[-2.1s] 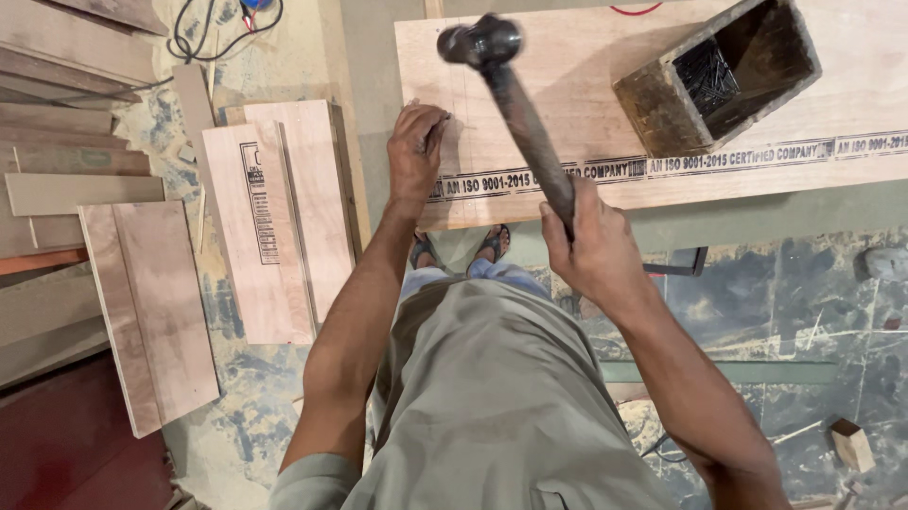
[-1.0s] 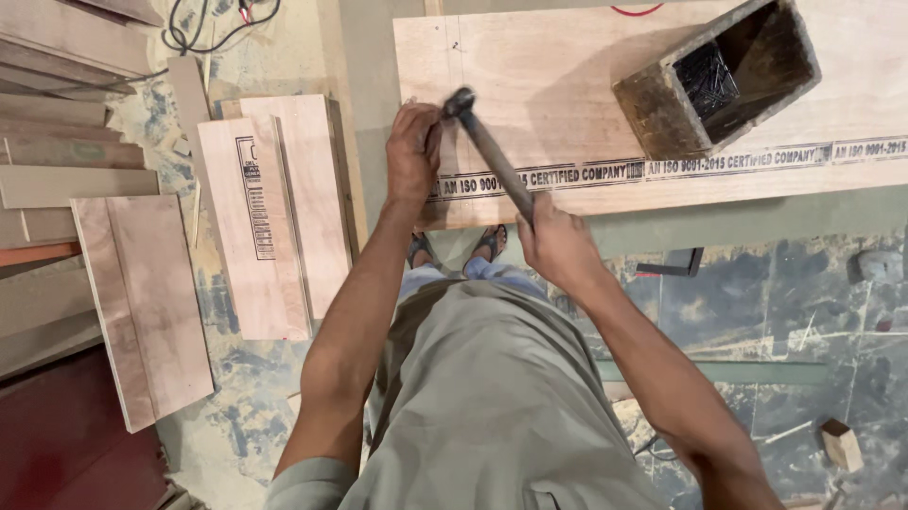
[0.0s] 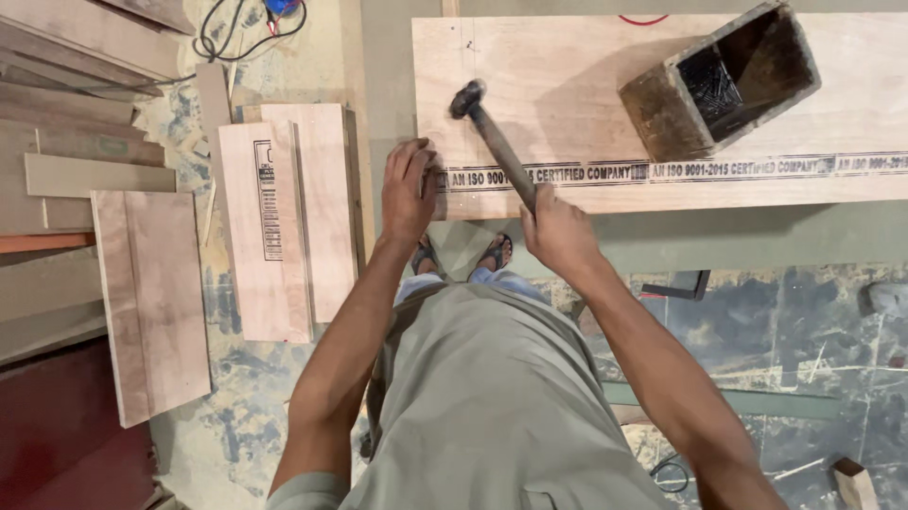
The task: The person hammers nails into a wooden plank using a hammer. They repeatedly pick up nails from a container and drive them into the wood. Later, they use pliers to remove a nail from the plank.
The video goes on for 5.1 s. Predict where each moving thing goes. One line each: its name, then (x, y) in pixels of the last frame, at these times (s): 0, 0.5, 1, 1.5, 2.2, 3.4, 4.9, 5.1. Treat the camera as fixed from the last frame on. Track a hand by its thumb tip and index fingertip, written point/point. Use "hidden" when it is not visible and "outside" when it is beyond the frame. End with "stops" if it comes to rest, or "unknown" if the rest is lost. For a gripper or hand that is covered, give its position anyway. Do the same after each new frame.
ball-peen hammer with wooden handle: (499, 146) (496, 143) (494, 141) (511, 117) (545, 123) (606, 131) (516, 145) (485, 149)
left hand: (432, 170)/(432, 152) (434, 183)/(434, 165) (437, 181)/(438, 160) (425, 181)/(427, 160) (390, 98)/(430, 95) (379, 130)/(403, 129) (373, 125)/(403, 128) (374, 122)/(396, 125)
right hand: (524, 196)/(548, 175) (520, 207)/(540, 191) (515, 200)/(533, 186) (524, 201)/(549, 185) (517, 204)/(523, 204) (547, 206)/(559, 197) (506, 209)/(526, 198) (500, 210)/(516, 196)

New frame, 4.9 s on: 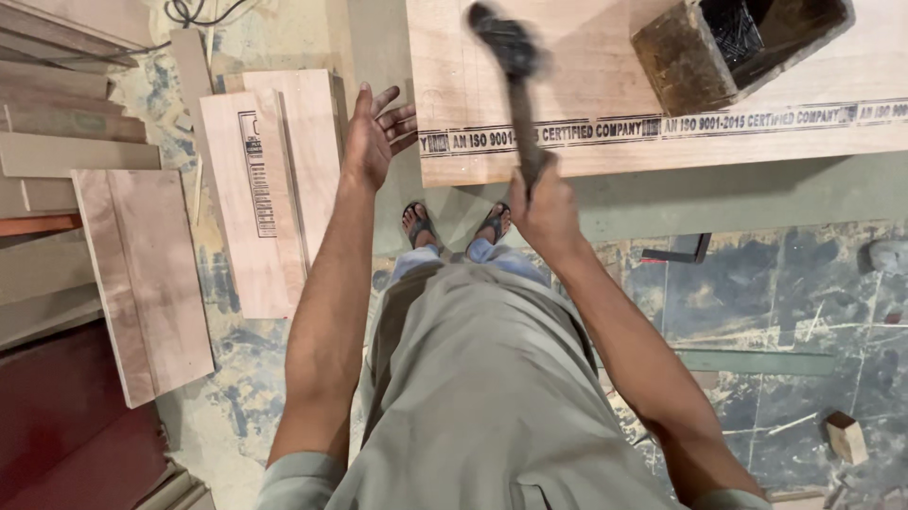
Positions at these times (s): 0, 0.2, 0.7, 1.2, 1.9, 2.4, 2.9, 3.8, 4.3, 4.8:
ball-peen hammer with wooden handle: (519, 99) (485, 106) (591, 67) (606, 37) (606, 57) (593, 52) (591, 54) (532, 82) (534, 88) (531, 76)
left hand: (363, 85)/(395, 89) (363, 82)/(387, 86) (634, 37)/(648, 28) (720, 48)/(715, 51) (682, 12)/outside (470, 63)/(469, 52) (471, 64)/(467, 52) stops
right hand: (511, 170)/(532, 157) (503, 172)/(519, 157) (561, 104)/(564, 106) (563, 103)/(566, 111) (583, 89)/(584, 83) (569, 96)/(568, 104) (565, 97)/(562, 102) (564, 151)/(581, 134) (559, 161)/(578, 145) (558, 151)/(576, 130)

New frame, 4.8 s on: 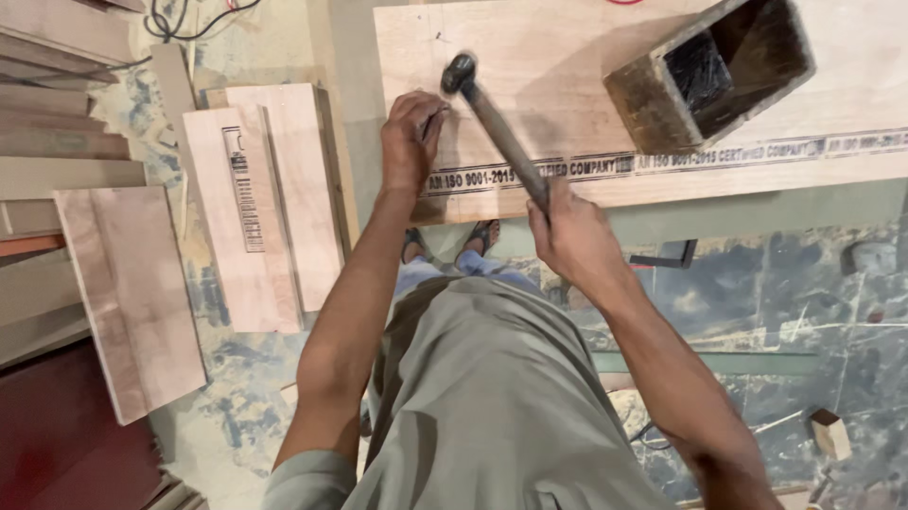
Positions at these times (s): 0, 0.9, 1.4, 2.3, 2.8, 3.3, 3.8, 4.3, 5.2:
ball-peen hammer with wooden handle: (498, 130) (508, 138) (495, 167) (491, 185) (488, 184) (512, 167) (506, 150) (608, 210) (505, 179)
left hand: (436, 113)/(437, 105) (434, 107)/(439, 99) (427, 179)/(429, 158) (424, 184)/(428, 162) (427, 186)/(431, 167) (427, 185)/(432, 163) (438, 224)/(439, 191) stops
right hand: (526, 203)/(543, 183) (526, 192)/(545, 181) (520, 209)/(538, 194) (512, 214)/(523, 194) (510, 231)/(527, 209) (525, 214)/(542, 197) (522, 216)/(541, 198) (532, 217)/(544, 210) (509, 223)/(524, 208)

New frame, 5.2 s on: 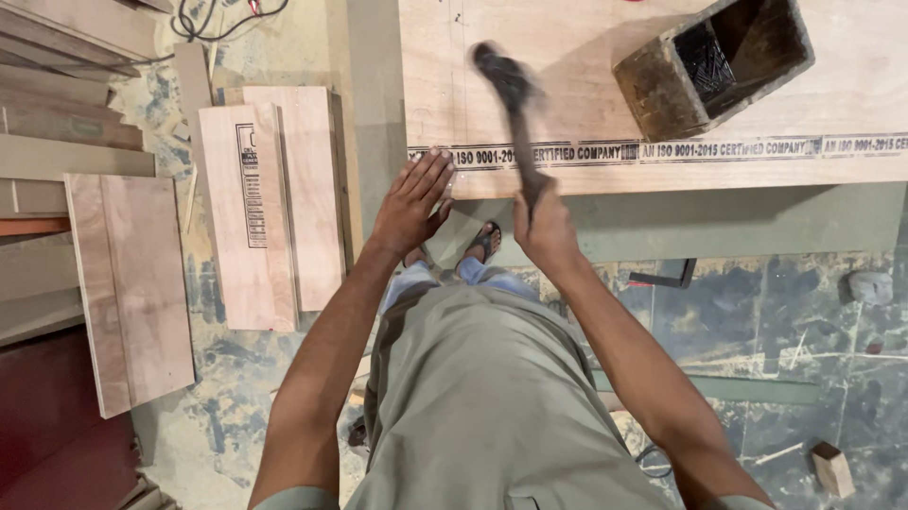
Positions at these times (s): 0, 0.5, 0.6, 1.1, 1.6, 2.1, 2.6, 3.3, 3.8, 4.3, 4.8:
ball-peen hammer with wooden handle: (519, 127) (493, 127) (506, 95) (528, 97) (612, 138) (604, 193) hidden hidden hidden hidden hidden
left hand: (448, 201)/(452, 165) (445, 199)/(449, 163) (446, 199)/(450, 164) (448, 203)/(451, 168) (503, 182)/(495, 168) (560, 327)/(552, 326) (637, 468)/(631, 464) outside outside outside outside
right hand: (517, 193)/(533, 177) (513, 184)/(532, 167) (515, 177)/(534, 166) (523, 181)/(537, 177) (525, 163)/(522, 181) (576, 327)/(559, 320) (616, 472)/(605, 456) outside outside outside outside

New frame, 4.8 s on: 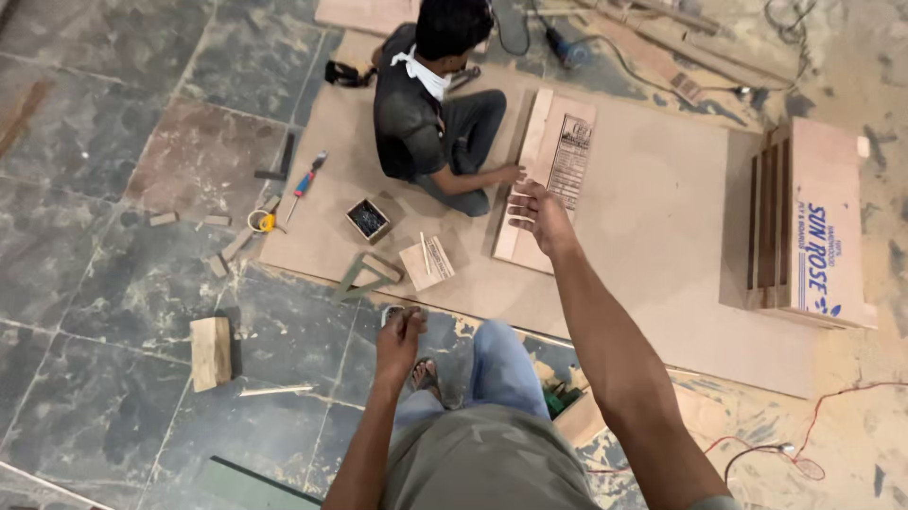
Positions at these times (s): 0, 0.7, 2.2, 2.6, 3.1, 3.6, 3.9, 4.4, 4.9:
black pincer pliers: hidden hidden (556, 228) (535, 291) (533, 303) (530, 308) (528, 302) (531, 326) outside
left hand: (417, 320)/(419, 318) (494, 180)/(487, 181) (522, 264)/(517, 265) (513, 303)/(512, 303) (517, 310)/(517, 309) (516, 318)/(516, 316) (516, 310)/(517, 310) (520, 359)/(518, 356) outside
right hand: (531, 192)/(518, 195) (543, 86)/(535, 93) (552, 229)/(552, 237) (534, 294)/(524, 296) (534, 307)/(520, 301) (531, 312)/(519, 308) (529, 305)/(524, 305) (530, 340)/(522, 346) outside

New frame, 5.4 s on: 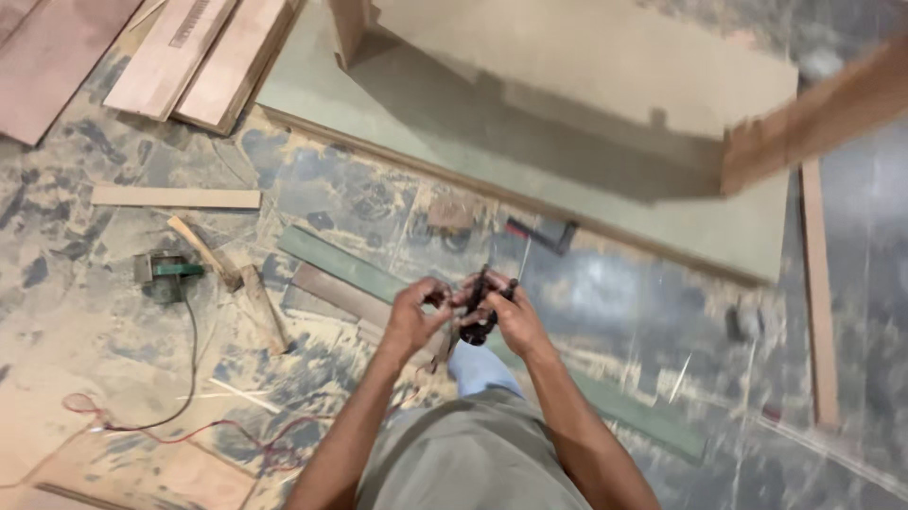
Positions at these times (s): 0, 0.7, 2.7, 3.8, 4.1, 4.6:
black pincer pliers: (484, 309) outside hidden outside outside outside
left hand: (452, 308)/(446, 298) outside outside outside outside outside
right hand: (485, 291)/(468, 282) outside unknown

